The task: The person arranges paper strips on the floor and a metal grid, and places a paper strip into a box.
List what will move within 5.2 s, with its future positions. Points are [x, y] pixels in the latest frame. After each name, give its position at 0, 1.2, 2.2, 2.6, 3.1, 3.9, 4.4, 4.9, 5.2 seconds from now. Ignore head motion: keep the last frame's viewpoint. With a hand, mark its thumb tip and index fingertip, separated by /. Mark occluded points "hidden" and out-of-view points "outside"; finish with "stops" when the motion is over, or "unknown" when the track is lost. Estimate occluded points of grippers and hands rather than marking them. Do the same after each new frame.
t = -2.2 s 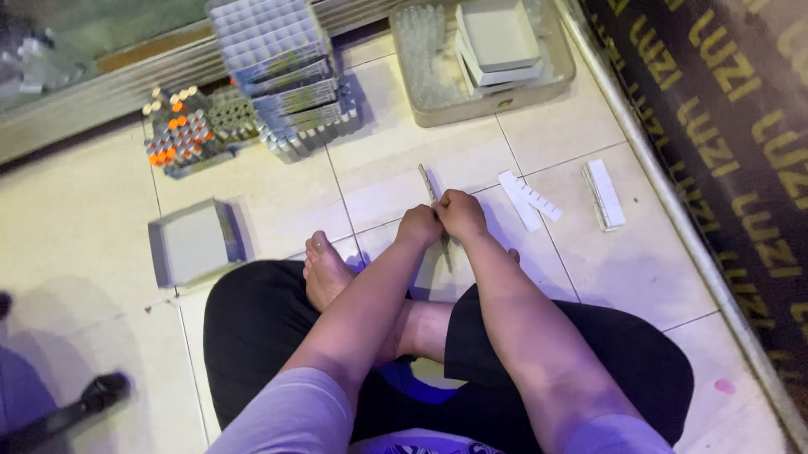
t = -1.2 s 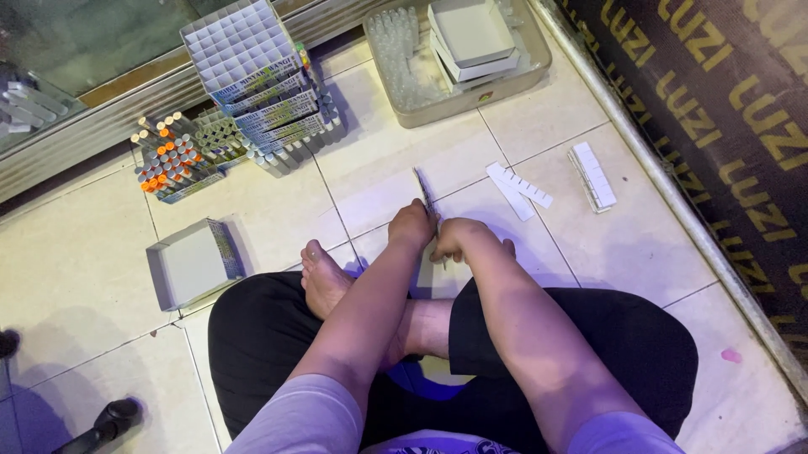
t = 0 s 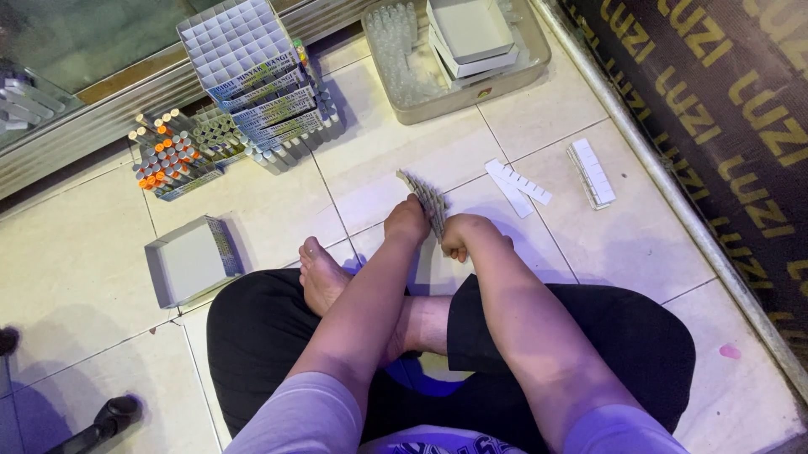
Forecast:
cardboard divider grid: [431, 206] [426, 191] stops
right hand: [446, 255]/[453, 259] [458, 224]/[464, 222] [460, 221]/[467, 219] [463, 214]/[470, 213] [454, 207]/[463, 204] [438, 211]/[439, 214] [442, 211]/[442, 214] [443, 203]/[447, 201] [446, 208]/[454, 207]

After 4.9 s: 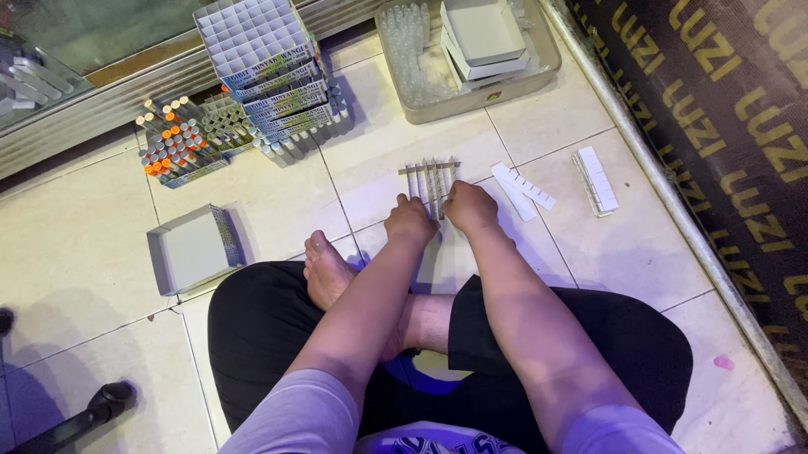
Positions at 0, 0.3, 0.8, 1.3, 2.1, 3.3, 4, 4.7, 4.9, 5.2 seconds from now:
white slotted paper strip: [529, 188] [529, 188] [529, 188] [529, 188] [529, 188] [526, 179] [456, 187] [434, 175] [427, 168] [425, 160]
left hand: [435, 224]/[415, 210] [433, 226]/[415, 211] [432, 227]/[415, 213] [433, 225]/[415, 212] [414, 246]/[397, 234] [389, 210]/[381, 211] [416, 209]/[411, 182] [399, 185]/[401, 181] [392, 178]/[393, 176] [393, 170]/[395, 167]
right hand: [448, 202]/[452, 200] [451, 208]/[458, 207] [453, 207]/[459, 208] [456, 197]/[462, 199] [490, 207]/[495, 213] [551, 197]/[554, 192] [494, 187]/[487, 185] [465, 182]/[465, 177] [458, 174]/[458, 166] [457, 164]/[457, 155]

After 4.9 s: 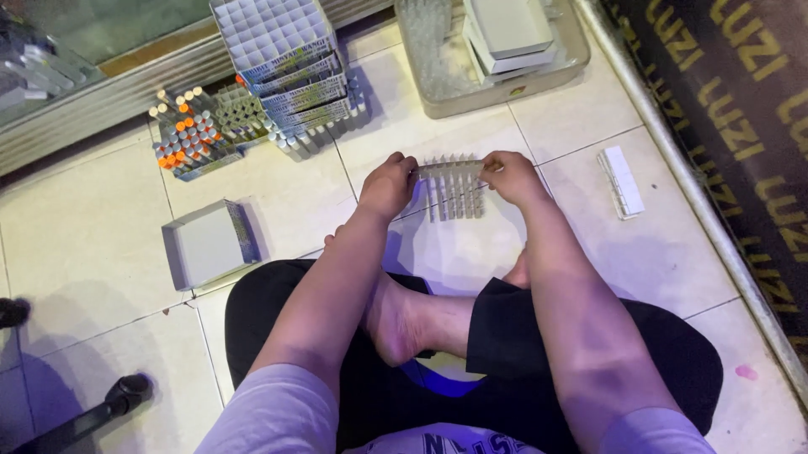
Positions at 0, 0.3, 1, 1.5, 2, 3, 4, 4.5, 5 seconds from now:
left hand: [413, 177]/[415, 175] [415, 169]/[417, 166] [418, 165]/[420, 163] [431, 187]/[410, 178] [433, 192]/[411, 184] stops

